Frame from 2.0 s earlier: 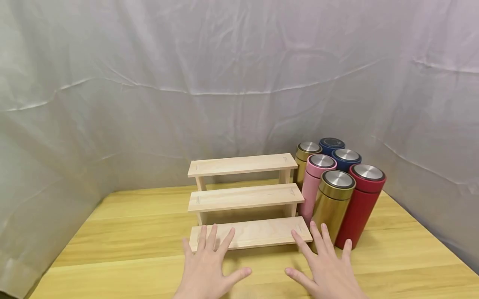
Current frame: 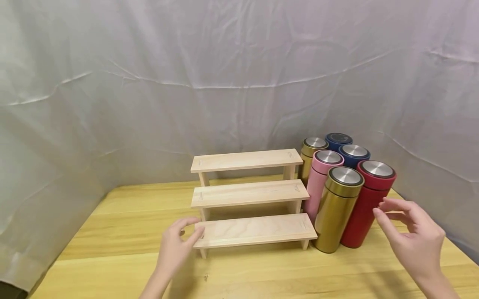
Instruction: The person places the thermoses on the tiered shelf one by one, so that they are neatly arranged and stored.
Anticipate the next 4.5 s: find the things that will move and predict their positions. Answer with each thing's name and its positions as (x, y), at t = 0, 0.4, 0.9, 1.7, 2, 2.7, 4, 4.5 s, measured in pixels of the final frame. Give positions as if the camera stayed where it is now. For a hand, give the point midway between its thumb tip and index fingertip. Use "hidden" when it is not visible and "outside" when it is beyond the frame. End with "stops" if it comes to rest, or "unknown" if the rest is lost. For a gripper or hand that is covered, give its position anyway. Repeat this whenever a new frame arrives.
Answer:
red thermos: (367, 204) (367, 204) (367, 204) (367, 204) (368, 205) (377, 209) (357, 203) (327, 201)
right hand: (379, 205) (395, 199) (382, 205) (366, 205) (367, 205) (377, 207) (354, 204) (328, 203)

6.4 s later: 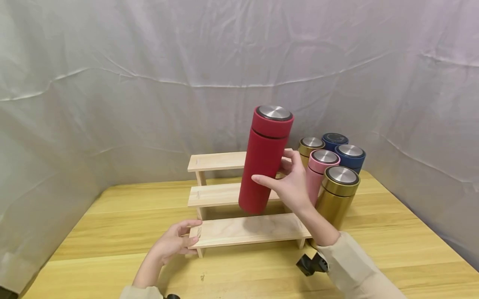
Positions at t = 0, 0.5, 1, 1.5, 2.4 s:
red thermos: (264, 160) (251, 141) (243, 125) (237, 120) (228, 119)
right hand: (267, 164) (254, 146) (245, 128) (240, 121) (232, 119)

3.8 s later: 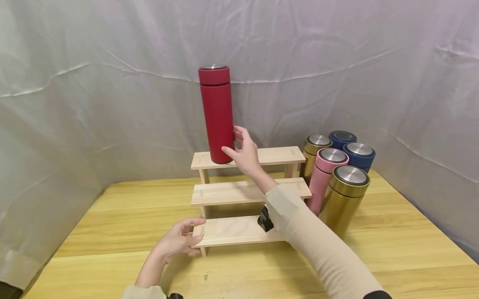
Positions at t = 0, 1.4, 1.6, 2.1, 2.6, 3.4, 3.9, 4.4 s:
right hand: (229, 136) (254, 144) (258, 147) (268, 157) (281, 171) (302, 195) (320, 205) (341, 214)

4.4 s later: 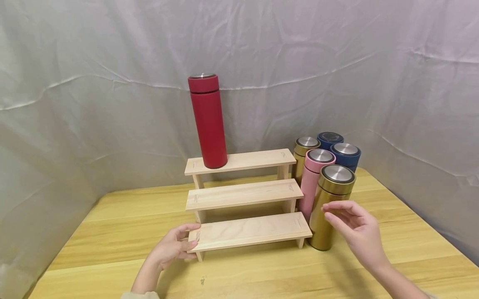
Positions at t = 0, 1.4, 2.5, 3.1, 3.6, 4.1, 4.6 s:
gold thermos: (329, 208) (329, 208) (329, 208) (330, 208) (333, 204) (334, 197) (331, 187)
right hand: (331, 211) (342, 202) (332, 208) (333, 208) (336, 203) (336, 197) (333, 187)

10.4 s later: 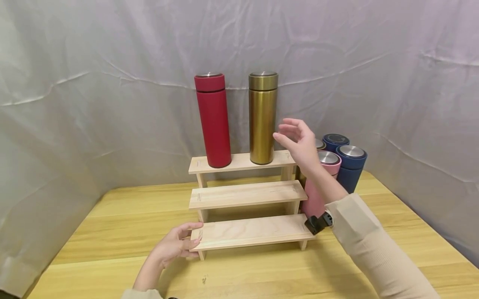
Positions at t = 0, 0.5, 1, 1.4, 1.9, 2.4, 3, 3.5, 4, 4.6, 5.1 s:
right hand: (280, 128) (289, 140) (305, 152) (316, 163) (328, 174) (336, 190) (356, 190) (361, 180) (361, 176) (352, 177) (346, 179)

